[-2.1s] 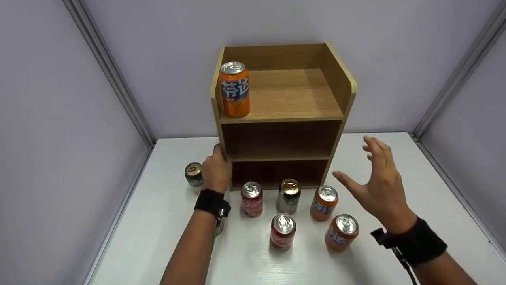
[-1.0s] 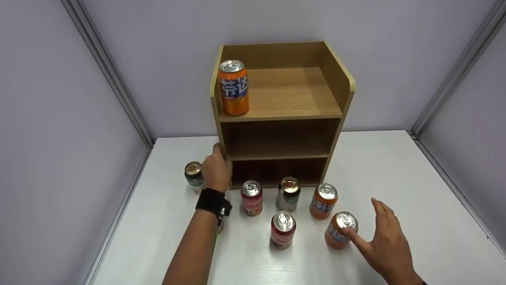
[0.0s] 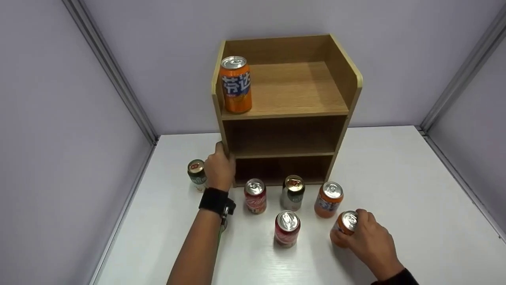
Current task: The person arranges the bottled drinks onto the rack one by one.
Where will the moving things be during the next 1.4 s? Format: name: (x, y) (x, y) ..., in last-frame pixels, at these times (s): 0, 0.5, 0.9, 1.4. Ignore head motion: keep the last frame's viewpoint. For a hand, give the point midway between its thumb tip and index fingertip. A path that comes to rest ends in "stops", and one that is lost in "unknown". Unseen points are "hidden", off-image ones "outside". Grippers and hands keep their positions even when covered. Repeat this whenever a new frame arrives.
orange Fanta can: (345, 229) (353, 214) (364, 186) (353, 145)
right hand: (346, 221) (355, 203) (365, 175) (354, 134)

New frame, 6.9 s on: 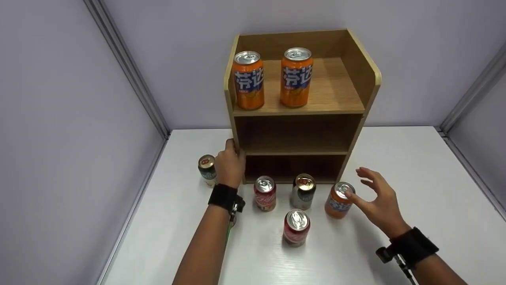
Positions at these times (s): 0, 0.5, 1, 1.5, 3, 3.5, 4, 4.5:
orange Fanta can: (339, 200) (340, 200) (339, 199) (340, 200) (359, 150) (362, 118) (361, 71) (354, 58)
right hand: (351, 181) (341, 189) (337, 193) (340, 192) (355, 143) (361, 109) (360, 55) (350, 39)

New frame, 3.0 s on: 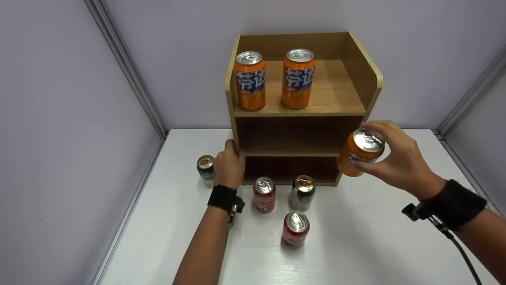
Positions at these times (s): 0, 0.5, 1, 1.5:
orange Fanta can: (361, 152) (365, 121) (364, 74) (357, 60)
right hand: (356, 146) (363, 111) (363, 57) (353, 41)

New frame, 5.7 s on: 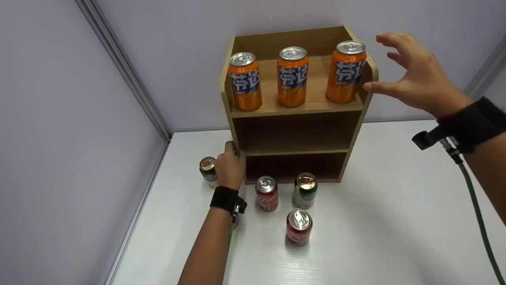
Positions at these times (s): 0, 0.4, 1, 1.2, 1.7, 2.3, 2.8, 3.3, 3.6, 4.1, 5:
red Coca-Cola can: (299, 226) (299, 226) (299, 226) (299, 226) (299, 226) (299, 226) (298, 226) (298, 226) (295, 226) (283, 218) (269, 160)
right hand: (370, 64) (386, 83) (367, 142) (354, 157) (320, 197) (304, 222) (298, 223) (294, 223) (290, 224) (277, 216) (266, 153)

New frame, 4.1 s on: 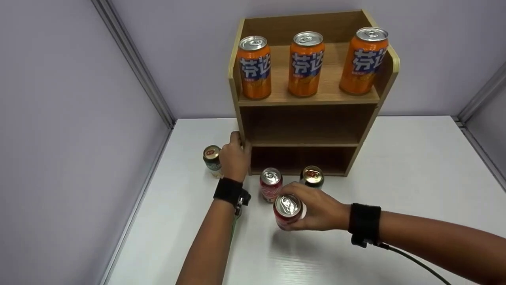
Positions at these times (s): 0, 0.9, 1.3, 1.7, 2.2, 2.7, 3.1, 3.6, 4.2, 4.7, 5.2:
red Coca-Cola can: (288, 212) (276, 152) (271, 136) (265, 127) (261, 124) stops
right hand: (282, 210) (273, 145) (268, 128) (264, 122) (258, 110) (259, 109) (260, 108) (262, 112) (288, 126) (301, 148) (309, 169)

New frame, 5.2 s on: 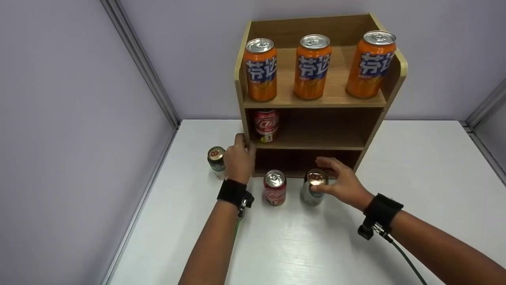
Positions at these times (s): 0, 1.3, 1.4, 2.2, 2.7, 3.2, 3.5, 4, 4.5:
green and white can with gold top: (314, 188) (314, 187) (315, 186) (301, 171) (288, 165) (273, 159) (272, 159) stops
right hand: (314, 172) (315, 184) (315, 184) (301, 168) (289, 159) (274, 152) (271, 149) stops

